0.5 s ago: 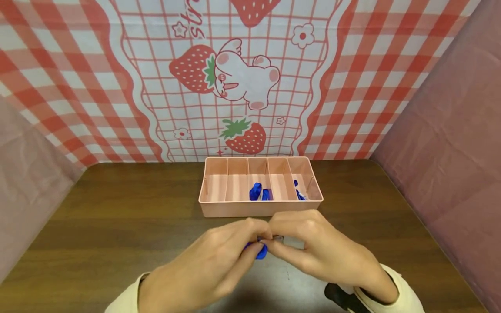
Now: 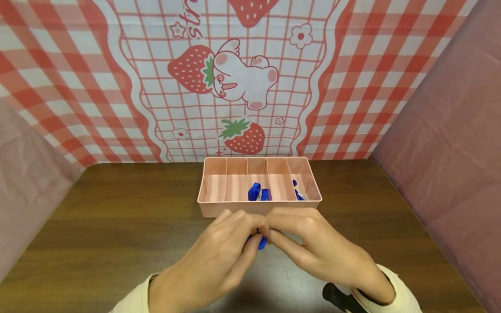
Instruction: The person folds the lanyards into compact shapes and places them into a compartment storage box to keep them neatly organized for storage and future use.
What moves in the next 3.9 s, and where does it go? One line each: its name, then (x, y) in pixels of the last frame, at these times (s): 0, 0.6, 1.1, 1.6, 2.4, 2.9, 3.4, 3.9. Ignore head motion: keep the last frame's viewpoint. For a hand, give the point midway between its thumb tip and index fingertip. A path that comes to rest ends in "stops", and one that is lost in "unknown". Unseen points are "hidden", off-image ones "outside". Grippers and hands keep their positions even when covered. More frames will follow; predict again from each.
blue lanyard: (261, 242) (253, 227) (257, 219) (260, 217) (260, 221) (257, 229) (268, 214) (246, 187)
left hand: (271, 233) (260, 216) (265, 220) (270, 217) (261, 219) (256, 230) (248, 218) (219, 218)
right hand: (267, 235) (254, 222) (257, 217) (265, 215) (275, 222) (270, 232) (285, 219) (259, 191)

